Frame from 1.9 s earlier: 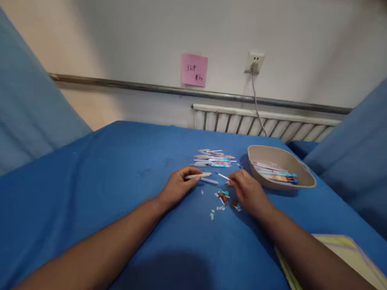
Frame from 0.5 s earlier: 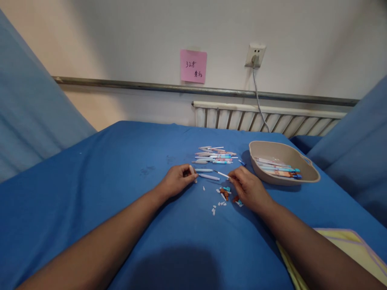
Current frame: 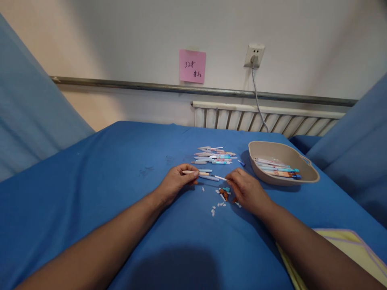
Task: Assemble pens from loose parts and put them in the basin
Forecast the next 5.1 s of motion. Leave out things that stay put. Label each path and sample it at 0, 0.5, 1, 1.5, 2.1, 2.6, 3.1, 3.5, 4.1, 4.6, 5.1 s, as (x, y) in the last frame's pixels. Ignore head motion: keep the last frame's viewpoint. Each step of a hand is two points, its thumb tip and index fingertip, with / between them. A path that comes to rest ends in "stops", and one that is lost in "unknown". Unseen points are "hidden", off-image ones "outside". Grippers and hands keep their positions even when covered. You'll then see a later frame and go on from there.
pale peach pen barrel: (194, 172) (212, 191) (214, 196) (204, 175) (204, 174) (204, 181) (210, 187) (208, 189) (206, 190) stops
white ink refill: (222, 178) (220, 191) (228, 193) (211, 164) (214, 168) (218, 178) hidden hidden hidden hidden hidden
orange patterned upper pen barrel: hidden hidden hidden (233, 179) (230, 174) (229, 177) (225, 185) (225, 186) (224, 189) (219, 192) (218, 191)
left hand: (200, 173)/(198, 174) (213, 194)/(210, 194) (216, 199)/(217, 203) (206, 181)/(205, 178) (205, 178)/(207, 180) (206, 183)/(211, 182) (211, 190)/(214, 192) (212, 191)/(215, 192) (213, 194)/(217, 193) (214, 195)/(217, 196) (214, 194)/(216, 197)
right hand: (230, 182)/(224, 183) (221, 188)/(216, 185) (241, 172)/(223, 167) (237, 173)/(232, 171) (232, 176)/(229, 174) (233, 177)/(226, 178) (226, 188)/(220, 186) (224, 190)/(219, 187) (222, 191)/(225, 196) (223, 189)/(219, 186) (222, 188)/(219, 184)

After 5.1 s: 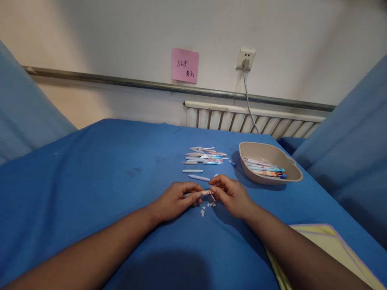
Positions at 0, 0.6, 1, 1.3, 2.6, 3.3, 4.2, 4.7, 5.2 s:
pale peach pen barrel: (195, 194) (198, 194) (195, 194) (192, 178) (191, 181) (193, 182) (193, 188) stops
orange patterned upper pen barrel: (208, 193) (212, 192) (209, 195) (203, 170) (201, 171) (203, 173) (207, 183) (206, 181) (206, 181)
small white pen plunger: hidden hidden hidden hidden hidden hidden (218, 183) (206, 215) (213, 195)
left hand: (204, 196)/(206, 198) (204, 194)/(205, 194) (203, 196)/(208, 189) (197, 178)/(201, 177) (196, 180)/(198, 182) (197, 181)/(198, 182) (199, 191)/(203, 191) (197, 190)/(202, 189) (199, 188)/(201, 189)
right hand: (212, 189)/(209, 186) (209, 195)/(209, 195) (212, 187)/(210, 187) (228, 171)/(223, 165) (219, 196)/(217, 198) (218, 196)/(218, 199) (219, 186)/(218, 187) (220, 192)/(217, 194) (212, 214)/(208, 217)

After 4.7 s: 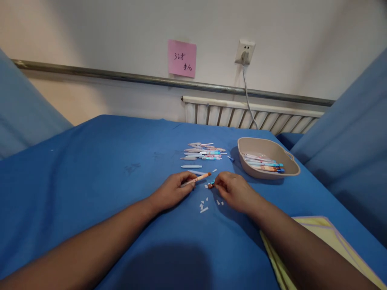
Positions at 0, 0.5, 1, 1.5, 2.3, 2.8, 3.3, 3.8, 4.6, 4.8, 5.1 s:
pale peach pen barrel: (190, 182) (190, 182) (193, 182) (196, 183) (196, 181) (195, 177) (197, 181) (199, 182) (198, 187) (200, 187) (202, 185)
small white pen plunger: (204, 209) (211, 190) (216, 171) (215, 175) (213, 169) (210, 165) (214, 170) (216, 171) hidden hidden hidden
brown pen topper: hidden hidden hidden hidden hidden hidden (223, 167) (220, 167) (214, 176) stops
left hand: (195, 185)/(200, 184) (197, 183)/(199, 184) (199, 184)/(202, 185) (200, 185)/(203, 186) (199, 183)/(203, 185) (198, 178)/(199, 180) (201, 183)/(204, 183) (202, 186)/(206, 186) (202, 189)/(205, 190) (203, 189)/(205, 192) (205, 187)/(206, 192)
right hand: (218, 187)/(215, 189) (210, 208)/(206, 211) (219, 170)/(221, 171) (217, 173)/(217, 176) (217, 176)/(213, 179) (220, 189)/(219, 188) (226, 166)/(225, 162) (222, 168)/(222, 165) (215, 174)/(218, 172) (214, 175)/(216, 171) (205, 185)/(209, 168)

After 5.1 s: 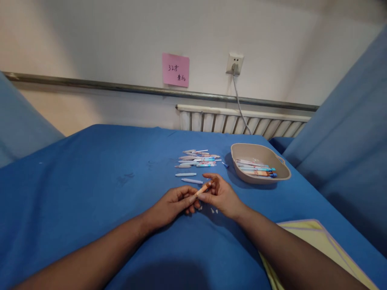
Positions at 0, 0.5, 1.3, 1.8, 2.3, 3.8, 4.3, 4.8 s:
pale peach pen barrel: (196, 195) (231, 154) hidden hidden hidden hidden hidden hidden
orange patterned upper pen barrel: (204, 188) (242, 151) hidden hidden hidden hidden hidden hidden
brown pen topper: (210, 184) (254, 147) hidden hidden hidden hidden hidden hidden
left hand: (199, 197)/(201, 201) (234, 155)/(232, 157) (254, 164)/(251, 164) (218, 149)/(215, 149) (187, 182)/(191, 180) (186, 180)/(188, 181) (186, 178)/(188, 180) (184, 177)/(187, 179)
right hand: (199, 195)/(203, 177) (189, 217)/(191, 211) (194, 213)/(193, 211) (203, 193)/(201, 193) (220, 175)/(217, 175) (211, 176)/(211, 179) (212, 172)/(209, 172) (212, 179)/(212, 176)

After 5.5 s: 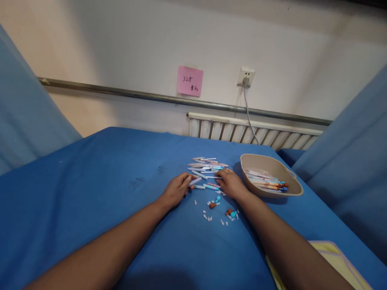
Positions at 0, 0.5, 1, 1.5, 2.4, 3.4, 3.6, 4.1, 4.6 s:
lavender-blue pen barrel: (195, 181) (197, 182) (199, 186) (196, 190) (193, 185) (196, 190) (203, 199) stops
white ink refill: (211, 177) (217, 182) (225, 180) (219, 188) (219, 188) (218, 193) (219, 199) stops
left hand: (193, 177)/(197, 180) (197, 182)/(197, 181) (200, 188)/(200, 188) (203, 192)/(202, 189) (201, 188)/(198, 186) (203, 194)/(202, 191) (209, 204)/(210, 202) (209, 203)/(211, 199) (210, 203)/(213, 205)
right hand: (218, 180)/(215, 177) (226, 186)/(222, 185) (230, 186)/(229, 192) (226, 190)/(226, 195) (225, 190)/(225, 195) (222, 194)/(223, 198) (220, 199)/(215, 196) (219, 196)/(222, 202) (220, 195)/(223, 203)

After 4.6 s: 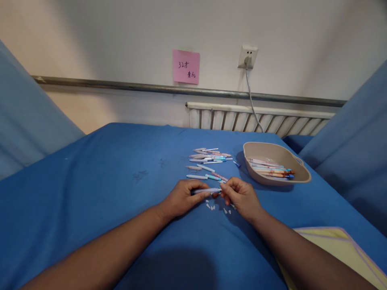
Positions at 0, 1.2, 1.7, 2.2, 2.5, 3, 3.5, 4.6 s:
lavender-blue pen barrel: (206, 190) (191, 166) (195, 166) (194, 166) (189, 173) (190, 179) (192, 180) (197, 183)
white ink refill: (222, 189) (233, 173) (224, 177) (227, 178) (229, 178) (228, 178) (228, 179) (218, 186)
left hand: (211, 193)/(214, 194) (192, 172)/(192, 172) (195, 171)/(192, 171) (193, 168)/(193, 169) (205, 181)/(200, 182) (208, 188)/(205, 188) (209, 190)/(206, 190) (207, 187)/(206, 182)
right hand: (221, 184)/(225, 193) (241, 167)/(241, 175) (235, 168)/(229, 173) (233, 172)/(232, 177) (236, 170)/(234, 177) (236, 173)/(232, 178) (236, 174)/(232, 178) (222, 185)/(221, 188)

